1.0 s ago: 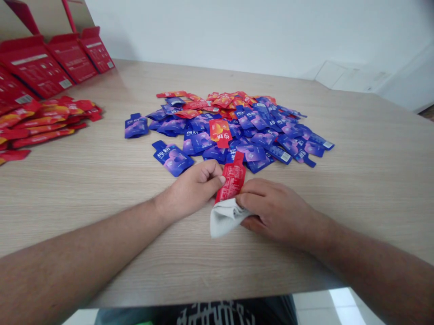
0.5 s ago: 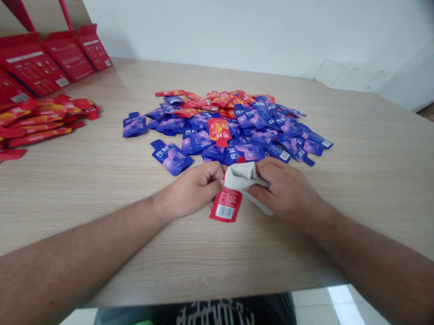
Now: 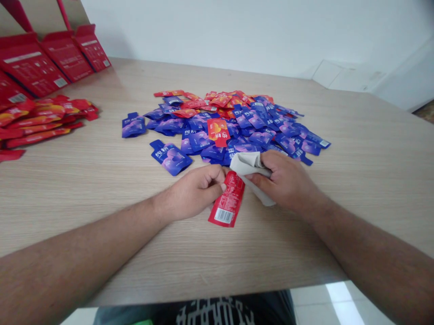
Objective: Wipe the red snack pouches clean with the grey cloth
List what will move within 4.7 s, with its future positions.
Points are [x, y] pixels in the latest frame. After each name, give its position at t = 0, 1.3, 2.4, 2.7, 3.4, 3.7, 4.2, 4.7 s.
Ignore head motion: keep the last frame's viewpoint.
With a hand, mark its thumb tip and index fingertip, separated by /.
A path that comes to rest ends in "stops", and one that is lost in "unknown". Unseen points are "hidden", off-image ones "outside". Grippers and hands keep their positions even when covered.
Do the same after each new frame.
grey cloth: [248, 167] [225, 208] [244, 173] [240, 180] [230, 196] [248, 168] [242, 187] [239, 193]
red snack pouch: [229, 196] [229, 178] [229, 192] [228, 195] [229, 177] [229, 193] [218, 170] [67, 132]
left hand: [225, 187]/[222, 193] [225, 174]/[220, 180] [226, 180]/[220, 183] [227, 180]/[221, 184] [225, 178]/[219, 181] [227, 184]/[221, 187] [211, 161]/[204, 164] [53, 123]/[48, 128]
right hand: [247, 176]/[259, 176] [240, 209]/[242, 206] [247, 183]/[254, 180] [244, 186]/[253, 184] [241, 201]/[246, 199] [248, 175]/[258, 174] [247, 195]/[251, 194] [246, 196]/[249, 196]

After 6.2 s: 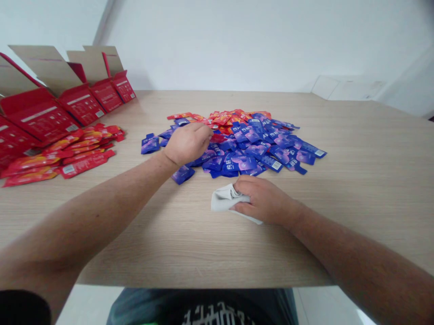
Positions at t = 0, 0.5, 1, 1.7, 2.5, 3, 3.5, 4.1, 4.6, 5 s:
grey cloth: [227, 199] [235, 198] [237, 197] [220, 169] [216, 180] [205, 207] [208, 204] [216, 183] [209, 203] [211, 201]
red snack pouch: [212, 135] [219, 196] [218, 192] [215, 194] [211, 197] [212, 188] [213, 189] [212, 198] [213, 187] [212, 187]
left hand: [208, 138]/[210, 137] [214, 179]/[214, 183] [216, 179]/[212, 182] [209, 181]/[206, 184] [211, 177]/[206, 182] stops
right hand: [234, 205]/[237, 201] [232, 200]/[237, 196] [228, 194]/[228, 190] [222, 175]/[231, 174] [225, 186]/[223, 181] [221, 200]/[215, 200] [223, 198]/[215, 197] [225, 189]/[224, 185] [223, 200]/[221, 199] [224, 199]/[221, 198]

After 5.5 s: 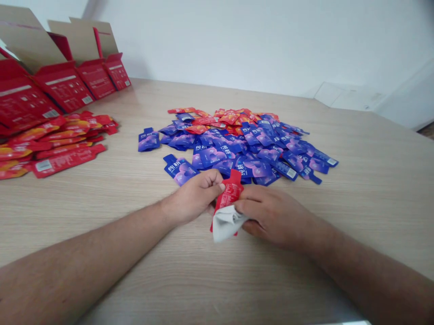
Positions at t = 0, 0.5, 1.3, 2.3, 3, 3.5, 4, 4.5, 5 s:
grey cloth: [227, 223] [232, 202] [230, 213] [235, 196] [235, 197] [237, 192] [233, 204] [228, 224] [231, 207]
red snack pouch: [228, 200] [228, 207] [228, 196] [227, 209] [227, 210] [227, 209] [226, 206] [226, 201] [226, 203]
right hand: [243, 217]/[240, 215] [246, 205]/[243, 201] [245, 210]/[242, 209] [247, 202]/[246, 200] [246, 202]/[246, 199] [246, 199]/[247, 196] [245, 207]/[246, 206] [244, 216]/[243, 216] [244, 209]/[244, 206]

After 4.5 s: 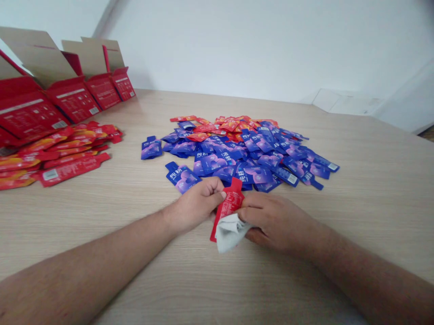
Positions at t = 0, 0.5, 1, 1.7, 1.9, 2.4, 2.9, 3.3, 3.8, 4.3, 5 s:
grey cloth: [230, 232] [233, 215] [236, 203] [228, 238] [239, 197] [243, 192] [240, 216] [252, 215] [257, 209] [256, 205] [232, 223]
red snack pouch: [228, 209] [228, 210] [228, 218] [228, 209] [229, 216] [229, 217] [225, 205] [208, 214] [229, 212] [233, 211] [235, 200]
left hand: [230, 193]/[222, 198] [230, 192]/[222, 198] [230, 192]/[222, 198] [231, 193]/[223, 199] [232, 194]/[224, 198] [233, 196]/[225, 200] [228, 188]/[221, 191] [230, 191]/[228, 211] [231, 191]/[228, 196] [231, 198]/[226, 204] [234, 196]/[225, 202]
right hand: [245, 224]/[245, 224] [246, 216]/[245, 213] [247, 211]/[246, 207] [244, 230]/[242, 229] [248, 204]/[249, 201] [248, 200]/[250, 197] [245, 222]/[248, 219] [249, 221]/[238, 202] [248, 205]/[243, 193] [247, 198]/[247, 195] [248, 221]/[248, 218]

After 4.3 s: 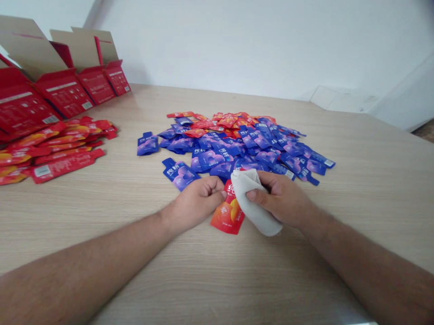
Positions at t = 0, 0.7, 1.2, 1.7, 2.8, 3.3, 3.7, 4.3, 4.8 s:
grey cloth: [253, 200] [229, 218] [239, 192] [237, 194] [242, 186] [235, 200] [233, 204] [234, 201] [239, 191]
red snack pouch: [230, 207] [232, 195] [229, 207] stops
right hand: [244, 193]/[244, 191] [245, 216]/[245, 213] [246, 201]/[248, 197] [246, 203]/[248, 201] [247, 196]/[250, 192] [245, 208]/[247, 205] [243, 210]/[245, 207] [243, 207]/[245, 204] [246, 202]/[248, 198]

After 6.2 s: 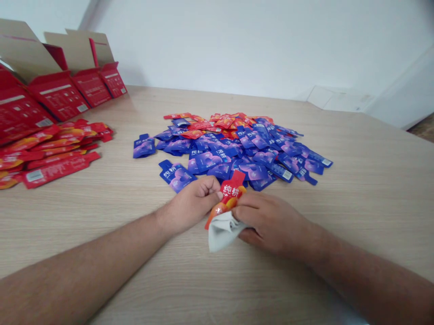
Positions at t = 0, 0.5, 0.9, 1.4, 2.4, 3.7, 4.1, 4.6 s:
grey cloth: [224, 230] [229, 209] [228, 212] [238, 191] [236, 192] [239, 189] [237, 191] [233, 200]
red snack pouch: [227, 200] [226, 198] [226, 197] [225, 209] [225, 209] [226, 212] stops
right hand: [240, 226]/[238, 222] [241, 214]/[241, 209] [240, 215]/[241, 211] [244, 202]/[247, 197] [243, 203]/[247, 199] [245, 199]/[248, 197] [245, 202]/[247, 198] [241, 210]/[244, 207]

